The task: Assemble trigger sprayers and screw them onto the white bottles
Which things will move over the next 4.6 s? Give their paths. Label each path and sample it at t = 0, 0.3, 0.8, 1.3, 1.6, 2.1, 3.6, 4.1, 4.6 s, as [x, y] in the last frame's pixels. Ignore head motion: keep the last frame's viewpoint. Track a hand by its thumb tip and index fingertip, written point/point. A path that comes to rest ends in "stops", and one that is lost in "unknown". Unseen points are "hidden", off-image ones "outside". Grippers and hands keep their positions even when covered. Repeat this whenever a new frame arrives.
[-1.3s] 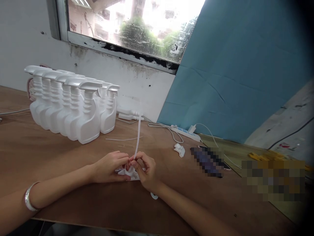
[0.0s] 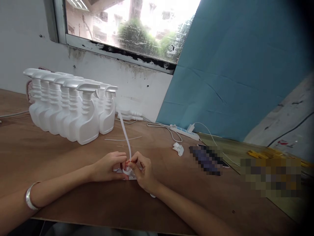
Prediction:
white trigger sprayer head: [127, 172] [128, 171] [129, 172] [128, 172] [127, 172] [128, 171] [142, 148] stops
thin white dip tube: [126, 134] [127, 134] [132, 134] [124, 134] [128, 135] [130, 136] [161, 127] stops
left hand: [129, 178]/[123, 170] [128, 179]/[122, 171] [128, 178]/[124, 166] [129, 178]/[126, 171] [129, 177]/[127, 170] [130, 179]/[128, 171] [128, 126]/[128, 124] [127, 117]/[127, 113] [126, 118]/[126, 116]
right hand: [129, 162]/[130, 168] [130, 159]/[131, 164] [129, 161]/[132, 164] [127, 164]/[131, 168] [127, 165]/[131, 168] [126, 173]/[127, 168] [137, 152]/[146, 144] stops

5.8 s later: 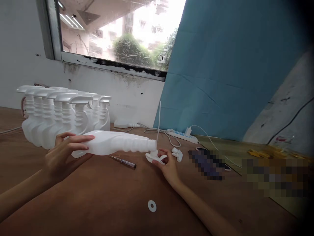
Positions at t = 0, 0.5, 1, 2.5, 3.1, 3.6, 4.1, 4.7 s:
white trigger sprayer head: [155, 157] [191, 144] [196, 150] [156, 151] [152, 160] [153, 158] [157, 157] [154, 157]
thin white dip tube: [159, 125] [167, 123] [162, 133] hidden hidden hidden hidden hidden
white plastic spray bottle: [112, 143] [96, 138] [98, 141] [116, 152] [114, 160] [114, 159] [114, 162] [113, 166]
left hand: [89, 151]/[87, 152] [84, 149]/[88, 137] [84, 150]/[90, 140] [104, 156]/[111, 145] [103, 162]/[110, 152] [100, 164]/[109, 154] [99, 149]/[100, 146] [105, 157]/[104, 150]
right hand: [154, 159]/[160, 151] [197, 141]/[194, 138] [197, 144]/[191, 138] [147, 156]/[149, 147] [145, 156]/[146, 158] [145, 162]/[148, 155] [147, 163]/[150, 158] [147, 157]/[149, 148]

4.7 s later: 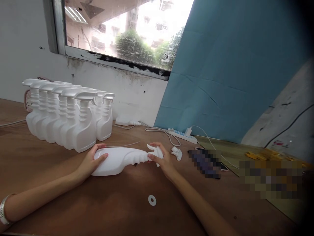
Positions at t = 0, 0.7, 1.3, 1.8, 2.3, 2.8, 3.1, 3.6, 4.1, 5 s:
white trigger sprayer head: [156, 154] [157, 155] [155, 159] [154, 159] [154, 158] [157, 157] [155, 153] [155, 152] [157, 148] [160, 148]
white plastic spray bottle: [117, 161] [115, 161] [114, 159] [114, 158] [113, 158] [113, 157] [113, 155] [114, 160] [115, 155] [114, 154]
left hand: [109, 152]/[107, 146] [111, 153]/[105, 146] [110, 152]/[104, 145] [109, 152]/[103, 144] [109, 149]/[103, 143] [104, 159]/[99, 147] [102, 156]/[99, 144] [109, 148]/[106, 148] [107, 148]/[101, 142] [103, 151]/[98, 141]
right hand: [149, 154]/[152, 146] [151, 153]/[150, 147] [149, 153]/[147, 149] [148, 152]/[146, 150] [147, 158]/[147, 149] [149, 159]/[150, 143] [148, 155]/[148, 149] [147, 155]/[149, 150] [150, 152]/[149, 146] [151, 151]/[149, 149]

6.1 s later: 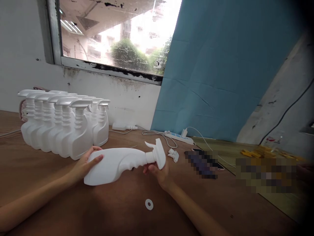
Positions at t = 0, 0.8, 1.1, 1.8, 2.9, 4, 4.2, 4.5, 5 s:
white trigger sprayer head: [158, 153] [166, 154] [165, 153] [161, 152] [143, 127] [127, 123] [124, 123] [115, 113] [107, 110]
white plastic spray bottle: [113, 165] [120, 183] [120, 182] [118, 179] [114, 154] [108, 151] [107, 150] [104, 147] [102, 145]
thin white dip tube: [124, 149] [124, 149] [124, 149] [124, 149] hidden [129, 149] [135, 147] [139, 148] [139, 148]
small clear-handled screwdriver: [132, 169] [132, 169] [132, 169] [132, 169] [132, 169] [130, 156] [131, 156] stops
left hand: [105, 153]/[102, 153] [111, 175]/[114, 175] [110, 175]/[113, 174] [110, 170]/[112, 172] [104, 169]/[111, 157] unknown
right hand: [148, 165]/[147, 151] [155, 154]/[151, 156] [154, 153]/[150, 150] [148, 156]/[143, 148] [129, 177]/[132, 153] [135, 157]/[132, 153] [142, 158]/[138, 155] [145, 159]/[144, 158] [146, 159]/[145, 158]

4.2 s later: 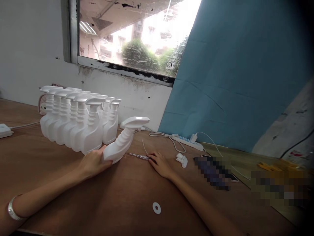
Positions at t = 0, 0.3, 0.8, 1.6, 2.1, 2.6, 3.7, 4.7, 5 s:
white trigger sprayer head: [134, 123] [127, 112] [119, 109] [111, 106] [107, 106] stops
white plastic spray bottle: [117, 148] [114, 145] [112, 143] [106, 140] [103, 139] stops
white trigger sprayer head: [182, 160] [182, 160] [182, 160] [182, 160] [182, 160] [182, 160] [153, 159] [136, 181] [135, 182]
white ring gasket: [156, 208] [156, 208] [156, 208] [156, 208] [156, 208] [156, 208] [148, 219] [132, 180] [132, 181]
thin white dip tube: [145, 148] [154, 160] stops
left hand: [111, 160]/[110, 151] [110, 156]/[108, 149] [107, 153]/[106, 139] [103, 149]/[102, 138] [100, 147]/[99, 137] [101, 147]/[98, 135] [144, 229]/[148, 227] [133, 175]/[134, 177] [131, 177]/[132, 177]
right hand: [149, 159]/[146, 156] [153, 161]/[151, 160] [154, 161]/[153, 160] [154, 161]/[153, 161] [154, 161]/[153, 161] [153, 161]/[153, 161] [150, 160]/[151, 155] [128, 190]/[130, 179] [128, 191]/[130, 180]

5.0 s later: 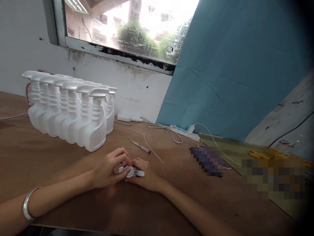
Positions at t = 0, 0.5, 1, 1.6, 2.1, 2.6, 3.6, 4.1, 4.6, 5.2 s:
thin white dip tube: [152, 151] [152, 151] [152, 151] [152, 151] [152, 151] [152, 151] [152, 151] [152, 151] [153, 148] [159, 144]
left hand: [128, 168]/[129, 168] [130, 176]/[129, 166] [130, 178]/[128, 173] [130, 171]/[125, 172] [129, 173]/[129, 170] [129, 173]/[129, 171] [130, 173]/[128, 170] [126, 175]/[131, 170] [128, 174]/[131, 169] [128, 177]/[131, 172]
right hand: [125, 181]/[127, 170] [130, 177]/[132, 166] [132, 180]/[128, 174] [130, 175]/[130, 171] [130, 177]/[129, 172] [131, 176]/[130, 171] [131, 176]/[132, 167] [141, 161]/[140, 153] [158, 152]/[158, 153] [144, 152]/[145, 155]

